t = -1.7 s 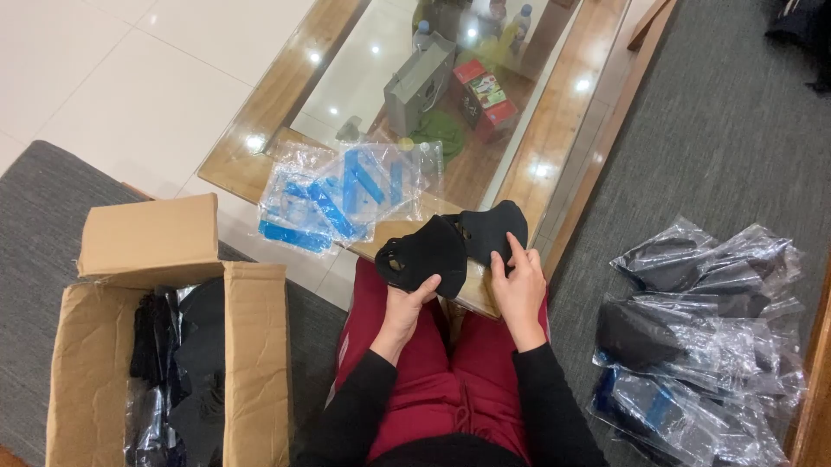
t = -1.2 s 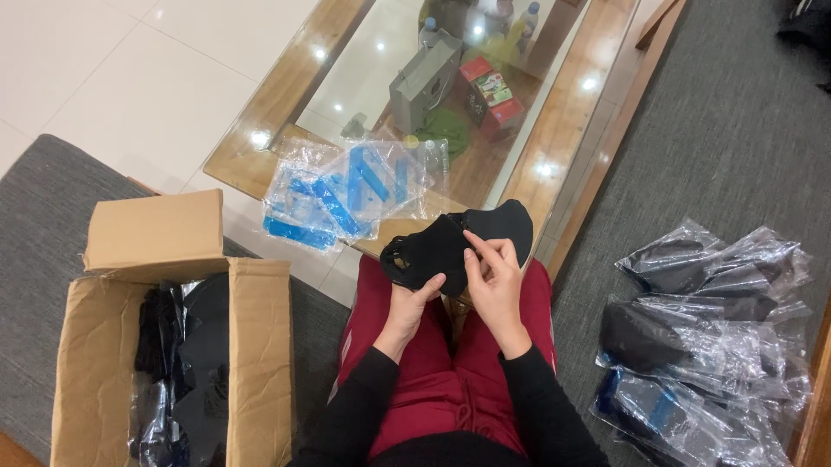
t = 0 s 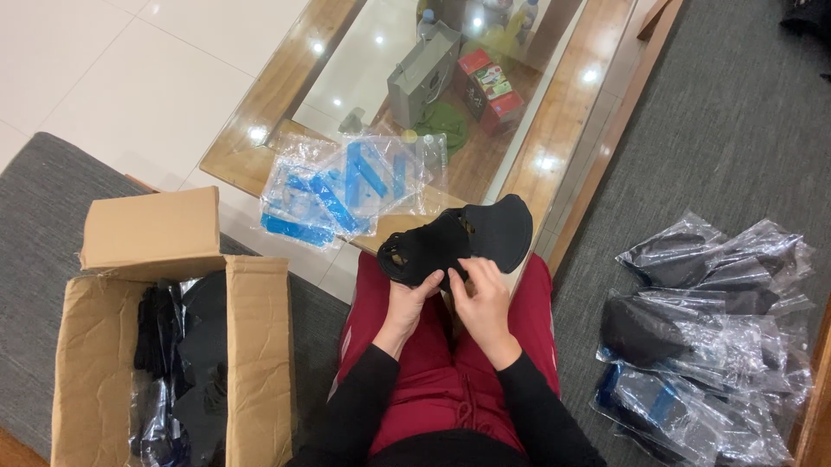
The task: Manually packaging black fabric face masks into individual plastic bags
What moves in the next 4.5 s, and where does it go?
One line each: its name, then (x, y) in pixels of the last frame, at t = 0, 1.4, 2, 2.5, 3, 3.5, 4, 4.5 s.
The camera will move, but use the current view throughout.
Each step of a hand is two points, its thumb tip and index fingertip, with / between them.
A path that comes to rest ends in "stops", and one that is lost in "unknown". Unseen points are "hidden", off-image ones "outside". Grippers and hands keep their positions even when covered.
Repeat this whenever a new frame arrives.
stack of black face masks: (418, 256) (421, 253) (432, 258) (443, 273) (419, 261) (408, 252) (417, 253) (420, 255)
black face mask: (439, 244) (499, 229) (501, 230) (501, 230) (501, 230) hidden hidden hidden
black face mask: hidden hidden hidden hidden (442, 252) (497, 224) stops
left hand: (443, 274)/(431, 256) (434, 272)/(417, 250) (446, 273)/(429, 253) (460, 292)/(442, 263) (442, 273)/(429, 260) (428, 268)/(411, 251) (434, 270)/(417, 252) (436, 268)/(420, 252)
right hand: (452, 269)/(453, 263) (503, 253)/(516, 235) (507, 254)/(516, 236) (481, 262)/(486, 238) (455, 277)/(460, 267) (513, 254)/(513, 248) (512, 259)/(530, 239) (507, 258)/(514, 240)

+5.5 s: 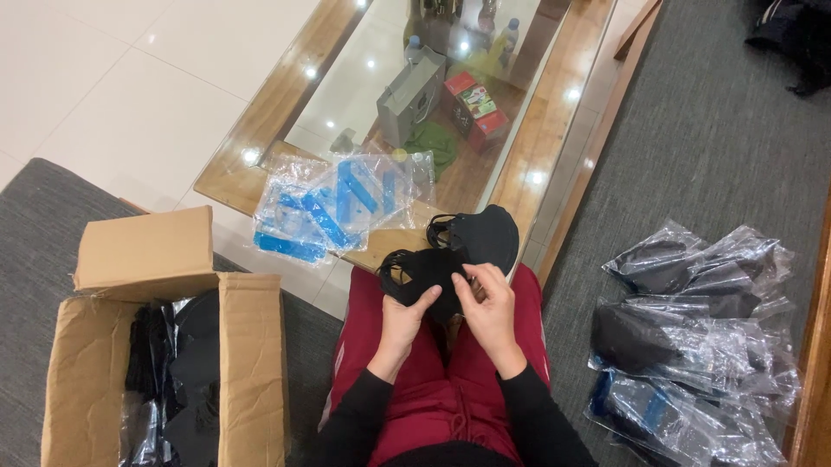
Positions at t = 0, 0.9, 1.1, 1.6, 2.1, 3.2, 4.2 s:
stack of black face masks: (423, 279) (398, 263) (400, 263) (403, 263) (410, 256) (408, 271) (410, 250)
black face mask: hidden hidden hidden hidden hidden (431, 261) (485, 233)
left hand: (443, 287)/(428, 270) (418, 273)/(401, 260) (420, 275)/(402, 260) (422, 276)/(400, 266) (427, 267)/(410, 256) (438, 284)/(423, 269) (422, 260)/(405, 249)
right hand: (454, 277)/(460, 268) (500, 261)/(510, 248) (501, 260)/(512, 245) (492, 268)/(507, 243) (489, 265)/(500, 242) (448, 284)/(447, 279) (493, 261)/(504, 241)

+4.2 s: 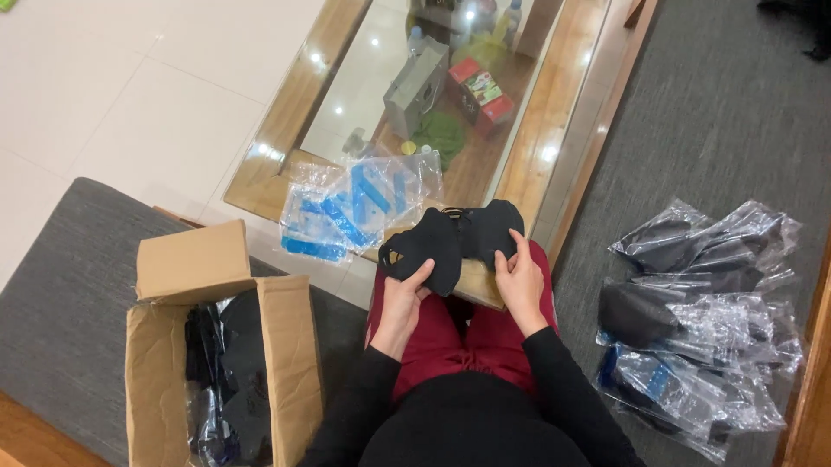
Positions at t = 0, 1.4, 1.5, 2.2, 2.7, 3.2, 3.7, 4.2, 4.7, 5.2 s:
stack of black face masks: (423, 252) (439, 266) (435, 266) (400, 254) (398, 255) (416, 257) (425, 258) (440, 264) (438, 277) (414, 264)
left hand: (435, 261)/(419, 250) (455, 276)/(444, 265) (453, 273)/(442, 262) (419, 265)/(395, 252) (413, 265)/(391, 252) (430, 266)/(409, 258) (438, 269)/(416, 262) (451, 288)/(430, 271) (450, 293)/(441, 282) (444, 281)/(428, 268)
right hand: (501, 256)/(511, 236) (465, 260)/(470, 244) (460, 262)/(466, 251) (487, 257)/(486, 257) (502, 257)/(518, 239) (485, 262)/(497, 239) (475, 256)/(484, 238) (462, 263)/(477, 231) (464, 263)/(463, 256) (451, 276)/(448, 270)

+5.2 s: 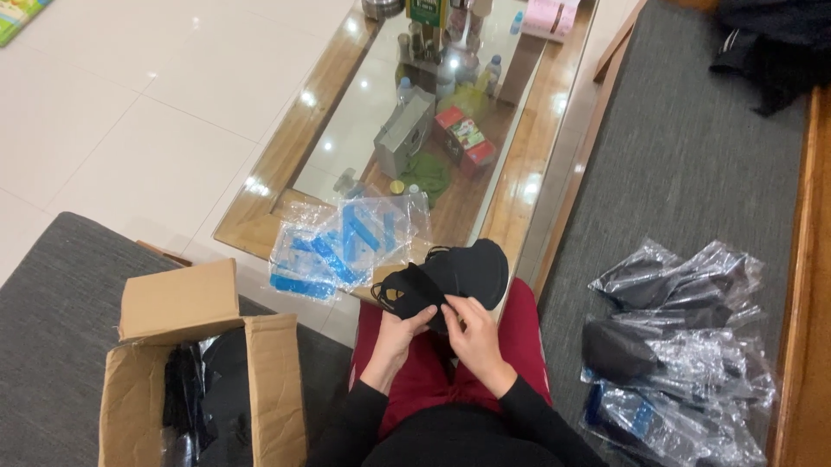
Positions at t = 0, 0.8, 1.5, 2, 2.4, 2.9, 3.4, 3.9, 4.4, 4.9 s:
stack of black face masks: (406, 294) (390, 285) (414, 289) (431, 307) (424, 307) (417, 303) (386, 284) (397, 287) (403, 288) (412, 295)
black face mask: (428, 280) (473, 268) (477, 264) (477, 264) (477, 264) (477, 264) hidden hidden hidden hidden
black face mask: hidden hidden hidden hidden hidden (432, 288) (471, 269) stops
left hand: (436, 312)/(420, 298) (409, 298)/(381, 285) (427, 305)/(410, 292) (444, 317)/(428, 298) (437, 317)/(426, 304) (433, 314)/(421, 300) (401, 296)/(383, 286) (411, 301)/(390, 294) (413, 298)/(392, 295) (421, 304)/(405, 296)
right hand: (444, 307)/(442, 300) (488, 291)/(505, 274) (478, 292)/(487, 271) (455, 292)/(460, 266) (448, 299)/(452, 293) (456, 298)/(455, 291) (486, 287)/(493, 273) (481, 291)/(488, 272) (480, 291)/(487, 271) (482, 285)/(487, 268)

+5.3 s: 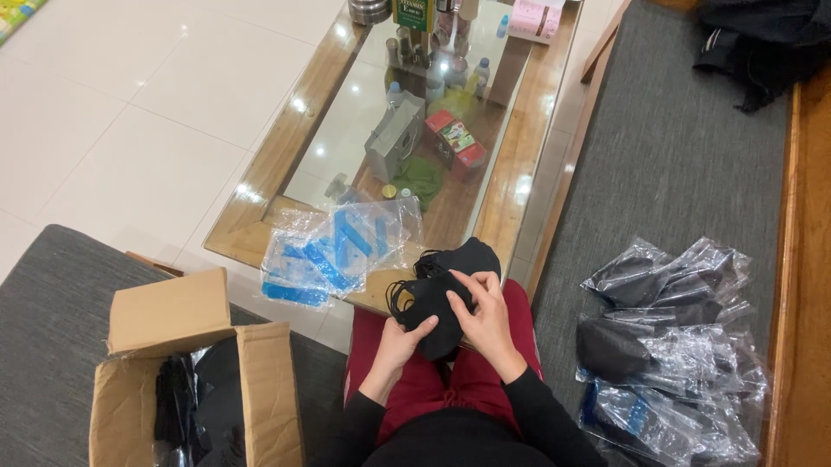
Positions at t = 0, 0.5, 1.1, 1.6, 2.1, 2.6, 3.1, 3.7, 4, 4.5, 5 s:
stack of black face masks: (430, 309) (406, 301) (380, 289) (390, 289) (401, 289) (430, 302) (435, 313) (433, 309) (429, 307) (406, 310) (385, 291)
black face mask: hidden (422, 286) (465, 270) (467, 266) (471, 261) (471, 261) (471, 261) (471, 261) (471, 261) (471, 261) hidden
black face mask: hidden hidden hidden hidden hidden hidden hidden hidden hidden (422, 283) (466, 270)
left hand: (441, 320)/(431, 308) (433, 316)/(419, 301) (393, 298)/(371, 291) (401, 298)/(380, 290) (412, 298)/(393, 291) (440, 320)/(429, 303) (440, 329)/(436, 316) (438, 323)/(432, 314) (439, 320)/(433, 316) (417, 310)/(409, 299) (396, 300)/(380, 293)
right hand: (449, 295)/(452, 272) (439, 308)/(437, 303) (481, 287)/(486, 278) (485, 285)/(493, 269) (481, 289)/(487, 269) (446, 300)/(450, 273) (456, 294)/(452, 283) (458, 293)/(462, 271) (451, 299)/(457, 283) (454, 306)/(443, 295) (477, 290)/(491, 272)

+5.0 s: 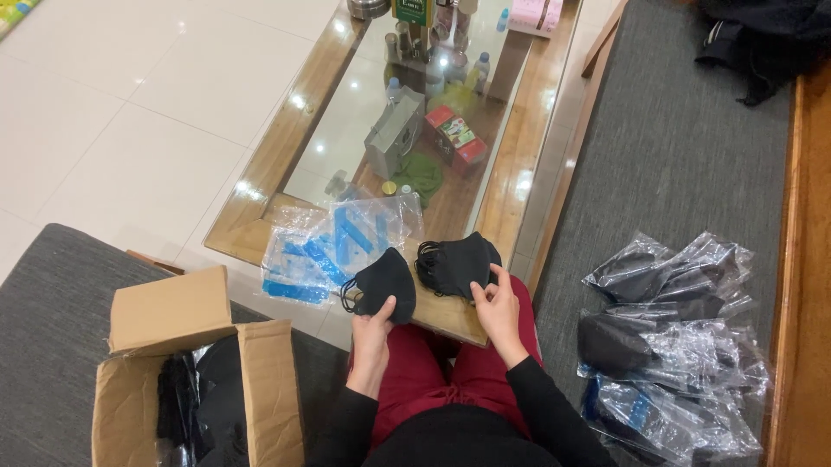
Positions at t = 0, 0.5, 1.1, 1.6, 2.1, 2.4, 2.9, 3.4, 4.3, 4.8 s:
stack of black face masks: (384, 287) (393, 285) (426, 296) (430, 303) (406, 296) (412, 305) (380, 281) (387, 285) (409, 286) (453, 270)
black face mask: hidden hidden hidden hidden (423, 279) (422, 287) (464, 265) (466, 263) (466, 263) hidden
left hand: (396, 296)/(379, 289) (405, 295)/(394, 290) (435, 308)/(428, 297) (440, 322)/(428, 300) (429, 310)/(422, 302) (424, 309)/(419, 303) (391, 295)/(382, 293) (402, 294)/(392, 303) (418, 302)/(412, 303) (414, 313)/(407, 294)
right hand: (477, 285)/(491, 267) (475, 288)/(478, 268) (450, 295)/(454, 268) (453, 293)/(453, 270) (438, 312)/(435, 306) (450, 299)/(448, 289) (475, 283)/(483, 272) (477, 286)/(489, 264) (448, 292)/(449, 281) (469, 279)/(474, 277)

